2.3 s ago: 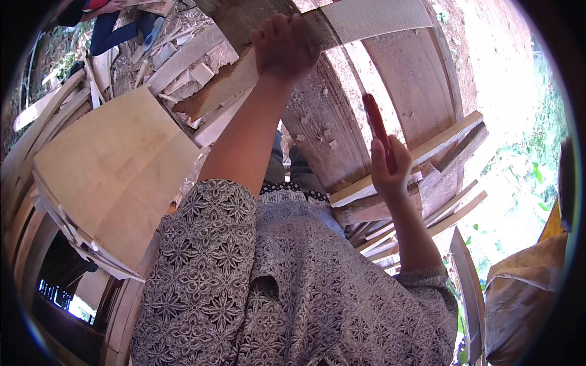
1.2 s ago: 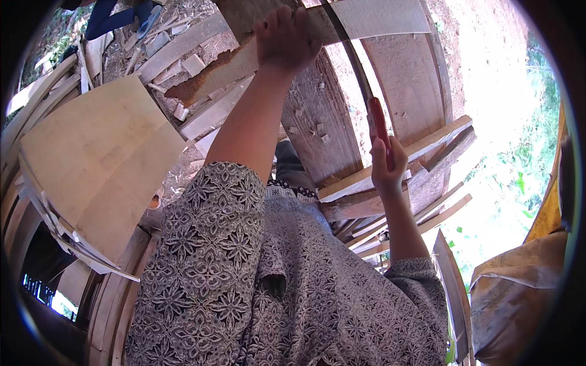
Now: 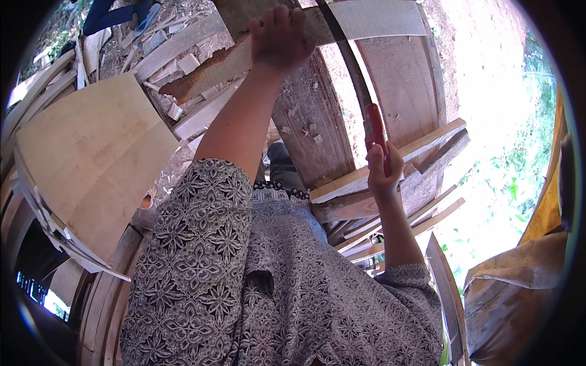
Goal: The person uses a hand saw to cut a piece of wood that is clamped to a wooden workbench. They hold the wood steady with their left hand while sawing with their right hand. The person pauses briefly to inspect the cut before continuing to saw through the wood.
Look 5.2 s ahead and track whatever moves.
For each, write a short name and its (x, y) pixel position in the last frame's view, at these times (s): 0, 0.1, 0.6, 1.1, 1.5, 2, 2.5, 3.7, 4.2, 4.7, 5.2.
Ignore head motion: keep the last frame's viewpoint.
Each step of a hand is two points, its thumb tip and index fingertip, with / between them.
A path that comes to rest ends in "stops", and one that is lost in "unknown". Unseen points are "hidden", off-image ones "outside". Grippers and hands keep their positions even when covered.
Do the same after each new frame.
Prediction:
hand saw with red handle: (363, 93) (362, 91) (371, 95) (406, 100) (382, 105) (368, 70) outside (359, 13) (400, 98) outside outside
left hand: (307, 32)/(295, 12) (305, 30)/(289, 6) (293, 28)/(281, 10) (309, 27)/(294, 13) (310, 27)/(291, 19) (303, 30)/(287, 21) (311, 28)/(294, 25) (310, 30)/(297, 19) (313, 29)/(297, 20) (316, 30)/(303, 22) (312, 29)/(299, 25)
right hand: (373, 143)/(370, 155) (370, 133)/(368, 143) (381, 153)/(384, 165) (401, 173)/(405, 191) (382, 182)/(393, 198) (378, 138)/(391, 159) (324, 32)/(336, 52) (384, 56)/(392, 85) (414, 177)/(427, 195) (321, 2)/(335, 22) outside

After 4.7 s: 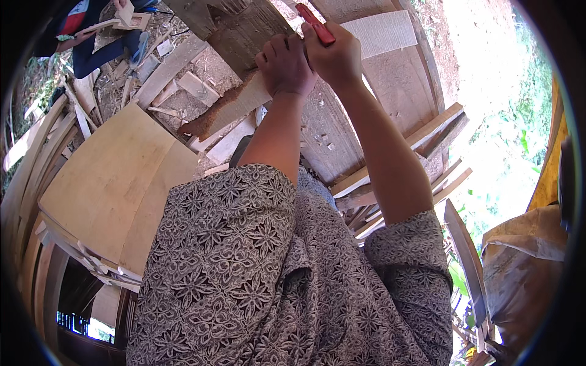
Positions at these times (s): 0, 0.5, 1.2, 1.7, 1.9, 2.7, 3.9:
hand saw with red handle: (303, 11) (295, 1) (358, 71) (391, 128) (311, 29) (324, 20) (308, 25)
right hand: (307, 32)/(323, 48) (289, 4)/(303, 15) (387, 124)/(396, 143) (415, 191)/(424, 200) (330, 56)/(347, 72) (350, 36)/(350, 48) (329, 44)/(344, 59)

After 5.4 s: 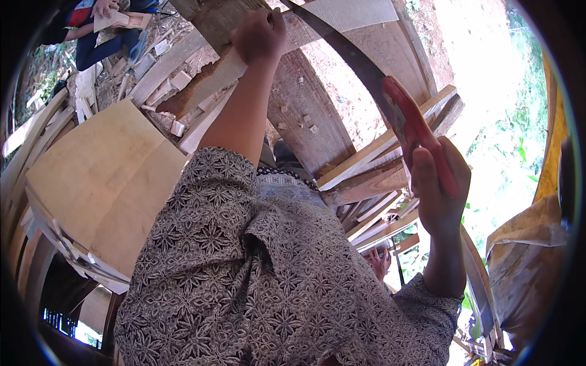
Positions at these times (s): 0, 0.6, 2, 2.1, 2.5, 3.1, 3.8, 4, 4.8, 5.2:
hand saw with red handle: (376, 82) (358, 81) (328, 47) (345, 56) (352, 132) (365, 161) (390, 200) (398, 215) (381, 184) (398, 195)
pale wooden plank with jagged bark edge: (270, 41) (274, 43) (263, 27) (272, 31) (292, 46) (310, 71) (310, 87) (304, 80) (279, 49) (281, 36)
left hand: (276, 13)/(269, 18) (274, 13)/(269, 18) (271, 11)/(252, 11) (281, 22)/(260, 14) (289, 59)/(283, 44) (307, 92)/(305, 59) (307, 103)/(306, 80) (303, 91)/(308, 74) (296, 66)/(282, 24) (312, 39)/(297, 21)
right hand: (406, 144)/(417, 161) (379, 135)/(389, 152) (348, 109)/(366, 124) (359, 115)/(373, 129) (359, 187)/(362, 194) (365, 215)/(362, 228) (376, 263)/(365, 261) (382, 281)/(369, 275) (386, 240)/(375, 241) (392, 246)/(379, 248)

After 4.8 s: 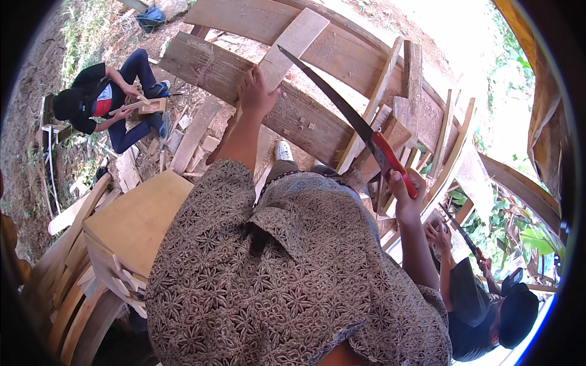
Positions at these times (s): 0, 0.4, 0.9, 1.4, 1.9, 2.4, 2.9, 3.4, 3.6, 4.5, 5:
hand saw with red handle: (362, 126) (388, 132) (418, 137) (403, 132) (372, 130) (350, 104) (320, 78) (341, 83) (317, 70) (314, 73) (303, 70)
pale wooden plank with jagged bark edge: (261, 82) (258, 74) (211, 24) (258, 69) (272, 74) (280, 56) (284, 59) stops
left hand: (278, 89)/(254, 65) (279, 65)/(264, 59) (194, 1)/outside (247, 74)/(253, 74) (272, 104)/(246, 82) (274, 69)/(258, 62) (255, 62)/(252, 68) (254, 62)/(251, 67) (254, 63)/(250, 69) (256, 63)/(252, 68) (259, 62)/(255, 66)
right hand: (395, 171)/(391, 182) (412, 181)/(405, 192) (433, 186)/(424, 199) (428, 185)/(420, 196) (412, 179)/(406, 189) (384, 141)/(387, 152) (345, 105)/(362, 115) (370, 113)/(388, 119) (338, 92)/(357, 98) (337, 94)/(355, 101) (332, 92)/(349, 102)

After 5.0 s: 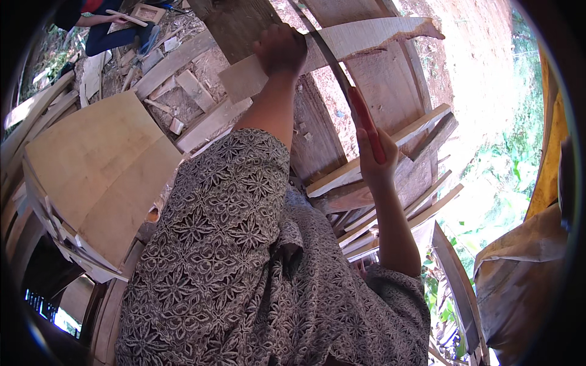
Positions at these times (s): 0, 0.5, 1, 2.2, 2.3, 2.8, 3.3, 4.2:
hand saw with red handle: (345, 84) (323, 27) (368, 122) (327, 48) (316, 21) (371, 128) (307, 19) (302, 18)
right hand: (359, 131)/(369, 151) (332, 60)/(343, 80) (378, 168)/(386, 188) (341, 82)/(348, 99) (321, 49)/(330, 67) (379, 177)/(384, 193) (317, 46)/(328, 63) (313, 41)/(325, 58)

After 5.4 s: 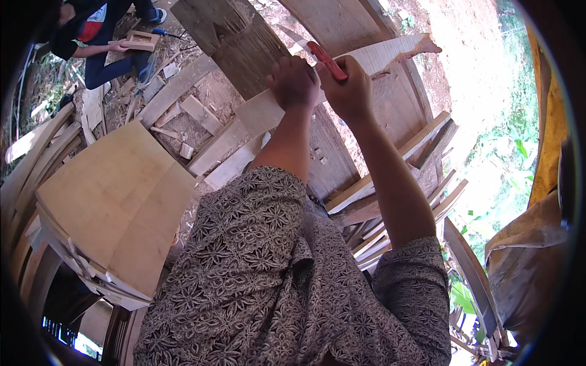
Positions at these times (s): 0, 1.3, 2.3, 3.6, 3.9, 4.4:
hand saw with red handle: (312, 48) (317, 46) (361, 97) (358, 104) (367, 125) (386, 167)
left hand: (304, 67)/(295, 65) (309, 87)/(303, 72) (320, 93)/(301, 68) (324, 100)/(303, 70) (322, 98)/(302, 69) (317, 95)/(298, 65)
right hand: (319, 65)/(332, 67) (329, 65)/(327, 53) (383, 141)/(386, 118) (387, 143)/(384, 120) (382, 164)/(385, 144) (399, 206)/(405, 184)

